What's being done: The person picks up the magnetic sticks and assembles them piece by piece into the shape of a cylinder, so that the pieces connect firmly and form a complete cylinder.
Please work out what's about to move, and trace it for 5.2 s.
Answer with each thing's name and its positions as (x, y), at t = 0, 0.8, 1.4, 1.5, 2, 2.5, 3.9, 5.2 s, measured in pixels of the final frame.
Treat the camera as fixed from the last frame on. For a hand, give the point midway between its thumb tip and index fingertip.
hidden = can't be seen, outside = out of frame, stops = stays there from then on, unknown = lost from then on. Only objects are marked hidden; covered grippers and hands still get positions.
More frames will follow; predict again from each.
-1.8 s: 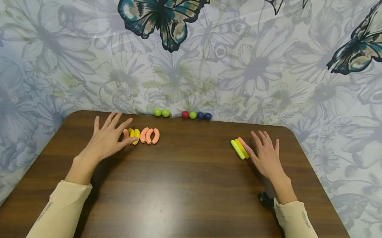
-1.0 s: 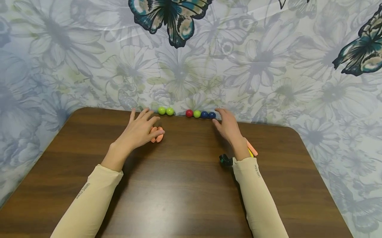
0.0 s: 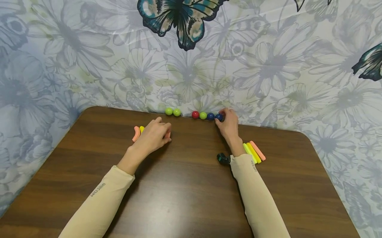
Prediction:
blue magnetic ball: (220, 118) (215, 133) (208, 138) (208, 137) (207, 138) (208, 137) (214, 138) (216, 138)
pink curved magnetic stick: (168, 135) (173, 137) (196, 140) (196, 139) (196, 138) (198, 143) (205, 146) (210, 150)
pink curved magnetic stick: hidden hidden (186, 148) (186, 148) hidden hidden hidden (204, 130)
left hand: (164, 138) (167, 142) (175, 149) (175, 149) (189, 148) (187, 147) (179, 153) (199, 131)
right hand: (213, 116) (209, 131) (203, 136) (203, 136) (202, 136) (203, 135) (208, 136) (211, 136)

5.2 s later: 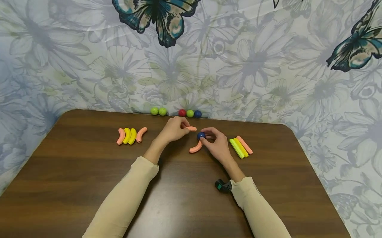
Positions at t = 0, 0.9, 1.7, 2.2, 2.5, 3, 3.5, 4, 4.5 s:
blue magnetic ball: (201, 136) (204, 135) (204, 135) (209, 133) (209, 133) (209, 133) (208, 133) (212, 134) (212, 133)
pink curved magnetic stick: (196, 148) (197, 147) (197, 147) (199, 143) (199, 142) (199, 142) (198, 142) (200, 144) (202, 144)
pink curved magnetic stick: (190, 128) (192, 132) (193, 132) (199, 127) (200, 127) (199, 126) (200, 126) (202, 128) (203, 127)
red magnetic ball: (182, 113) (182, 113) (183, 115) (185, 125) (189, 126) (189, 127) (189, 126) (190, 126) (193, 128)
left hand: (185, 130) (180, 123) (179, 118) (182, 126) (186, 128) (186, 127) (186, 127) (188, 127) (191, 128)

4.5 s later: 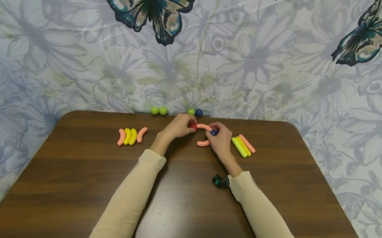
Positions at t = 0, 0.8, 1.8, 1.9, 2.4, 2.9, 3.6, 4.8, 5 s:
pink curved magnetic stick: (141, 134) (141, 134) (141, 134) (141, 134) (141, 134) (141, 134) hidden (159, 141) (170, 141)
green magnetic ball: (155, 110) hidden (154, 110) (154, 110) (175, 133) (192, 142) stops
left hand: (191, 128) (159, 108) (150, 111) (151, 112) (171, 130) (188, 139) (172, 126) (158, 134) (167, 134)

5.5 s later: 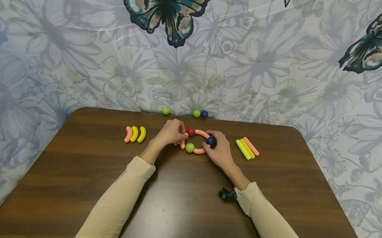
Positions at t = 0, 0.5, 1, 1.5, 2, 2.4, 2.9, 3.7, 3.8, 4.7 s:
blue magnetic ball: (211, 141) (209, 142) (212, 145) (205, 156) (207, 154) stops
pink curved magnetic stick: (200, 151) (199, 152) (198, 156) (193, 160) (194, 157) stops
pink curved magnetic stick: (202, 133) (202, 133) (203, 137) (205, 142) stops
red magnetic ball: (191, 132) (190, 131) (192, 133) (197, 136) stops
green magnetic ball: (190, 147) (188, 150) (185, 152) (182, 150) stops
pink straight magnetic stick: (251, 146) (251, 146) (251, 146) (251, 146) (251, 146) (251, 145) (250, 144) (242, 129) (237, 128) (201, 122)
right hand: (200, 137) (198, 138) (198, 137) (198, 140) (205, 136) (228, 133) (246, 142) (236, 128) (231, 126) (196, 121)

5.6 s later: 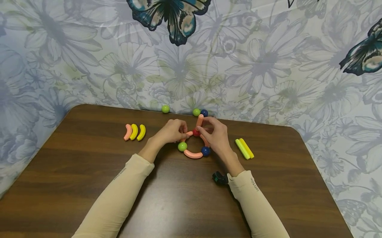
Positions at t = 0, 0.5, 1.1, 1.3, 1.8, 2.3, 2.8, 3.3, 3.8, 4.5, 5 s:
blue magnetic ball: (206, 151) (206, 149) (207, 142) (207, 139) (207, 138) (207, 138) (207, 138) (207, 138) (206, 138) (205, 135) (204, 134)
pink curved magnetic stick: (193, 155) (194, 154) (197, 149) (198, 147) (199, 147) (199, 147) (199, 147) (199, 147) (198, 146) stops
pink curved magnetic stick: (205, 140) (204, 137) (202, 132) (201, 129) (200, 129) (200, 129) (200, 129) (200, 129) (200, 129) (196, 127) (195, 127)
red magnetic ball: (196, 133) (194, 131) (192, 128) (190, 127) (189, 127) (189, 127) (189, 127) (189, 127) (188, 127) (185, 128) (183, 128)
pink straight magnetic stick: (199, 122) (197, 121) (193, 118) (191, 117) (191, 116) (191, 116) (191, 116) (191, 116) (190, 116) (186, 117) (184, 117)
yellow straight magnetic stick: (247, 148) (247, 148) (247, 148) (247, 147) (250, 149) (249, 139) (223, 124) (212, 125) (211, 128) (208, 124) (207, 123)
left hand: (183, 136) (180, 135) (179, 134) (178, 134) (178, 134) (178, 133) (177, 134) (177, 134) (180, 129) (179, 129) (180, 126)
right hand: (194, 125) (212, 127) (241, 137) (242, 141) (243, 145) (242, 137) (219, 121) (209, 123) (206, 126) (216, 129) (236, 144)

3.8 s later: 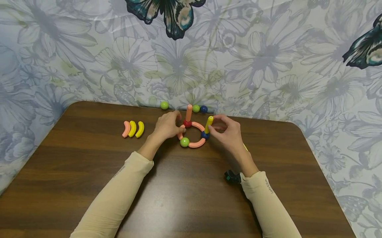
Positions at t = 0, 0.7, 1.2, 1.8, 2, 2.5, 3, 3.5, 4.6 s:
blue magnetic ball: (205, 136) (204, 132) (203, 131) (203, 128) (204, 127) (202, 126) hidden hidden (203, 136)
pink curved magnetic stick: (198, 143) (199, 142) (199, 142) (203, 139) (205, 137) (204, 135) (204, 135) (204, 135) (196, 147)
pink curved magnetic stick: (181, 132) (179, 135) (179, 136) (182, 137) (184, 138) (183, 138) (183, 138) (183, 138) (177, 139)
green magnetic ball: (184, 142) (187, 143) (187, 143) (192, 143) (195, 143) (194, 143) (194, 143) (194, 143) (184, 148)
yellow straight magnetic stick: (209, 125) (207, 121) (206, 120) (206, 117) (206, 116) (206, 114) (206, 114) (206, 114) (205, 126)
lime green straight magnetic stick: hidden hidden (242, 146) (239, 140) (230, 133) (207, 121) (197, 131) (195, 134) (186, 138)
right hand: (205, 123) (215, 126) (236, 141) (232, 139) (225, 134) (203, 122) (193, 131) (191, 135) (213, 115)

